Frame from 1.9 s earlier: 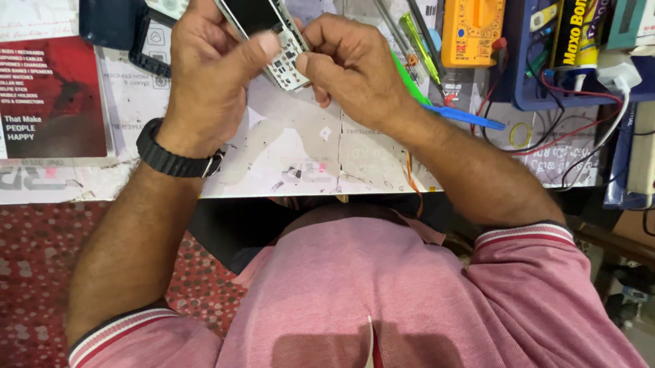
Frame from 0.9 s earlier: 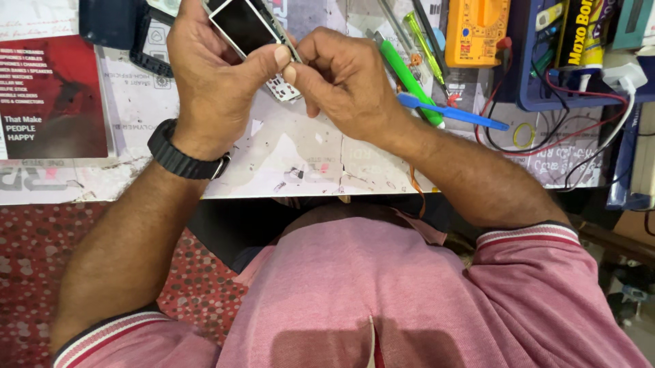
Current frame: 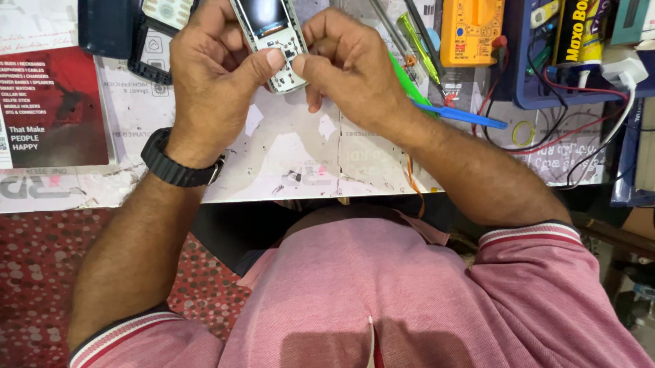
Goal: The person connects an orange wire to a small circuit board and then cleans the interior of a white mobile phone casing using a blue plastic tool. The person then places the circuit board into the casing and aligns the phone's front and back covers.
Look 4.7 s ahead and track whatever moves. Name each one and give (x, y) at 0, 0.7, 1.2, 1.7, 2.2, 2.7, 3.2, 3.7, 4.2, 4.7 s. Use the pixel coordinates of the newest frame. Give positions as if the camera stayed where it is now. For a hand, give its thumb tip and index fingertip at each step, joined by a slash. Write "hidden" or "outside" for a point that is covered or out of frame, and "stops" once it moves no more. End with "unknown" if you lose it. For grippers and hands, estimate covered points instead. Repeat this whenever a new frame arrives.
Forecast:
opened white mobile phone with circuit board and screen: (270, 29) (282, 42) (284, 45) (280, 37) (275, 22) (273, 25) (278, 31) (289, 39) (294, 38) (295, 38)
left hand: (281, 52)/(264, 17) (285, 56)/(278, 39) (287, 62)/(279, 46) (277, 48)/(281, 20) (277, 48)/(283, 35) (264, 48)/(280, 37) (268, 54)/(273, 58) (267, 62)/(271, 69) (251, 60)/(270, 66) (241, 68)/(270, 63)
right hand: (297, 61)/(298, 54) (300, 66)/(298, 77) (298, 67)/(299, 81) (293, 67)/(296, 68) (290, 79)/(281, 43) (284, 93)/(282, 56) (300, 81)/(298, 62) (304, 91)/(293, 62) (309, 85)/(296, 61) (308, 86)/(298, 63)

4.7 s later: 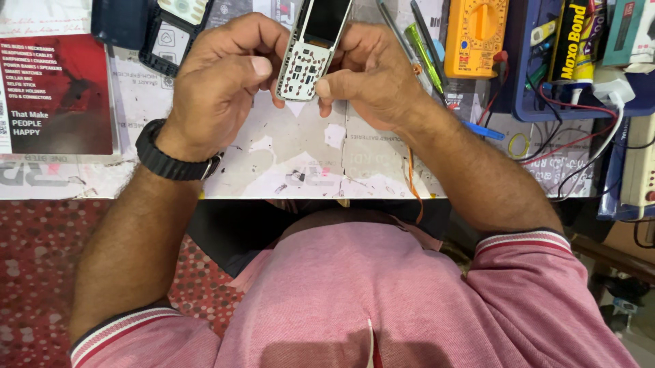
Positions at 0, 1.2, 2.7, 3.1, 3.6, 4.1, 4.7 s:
opened white mobile phone with circuit board and screen: (313, 41) (301, 51) (299, 41) (302, 47) (305, 61) (302, 59) (297, 45)
left hand: (259, 66)/(287, 63) (303, 74)/(293, 69) (305, 69)/(294, 61) (307, 77)/(302, 63) (307, 68)/(287, 75) (303, 77)/(294, 67) (296, 71)/(295, 46)
right hand: (321, 88)/(313, 65) (312, 54)/outside (314, 63)/(346, 29) (309, 57)/outside (310, 57)/outside (313, 58)/(312, 0) (307, 57)/(326, 8)

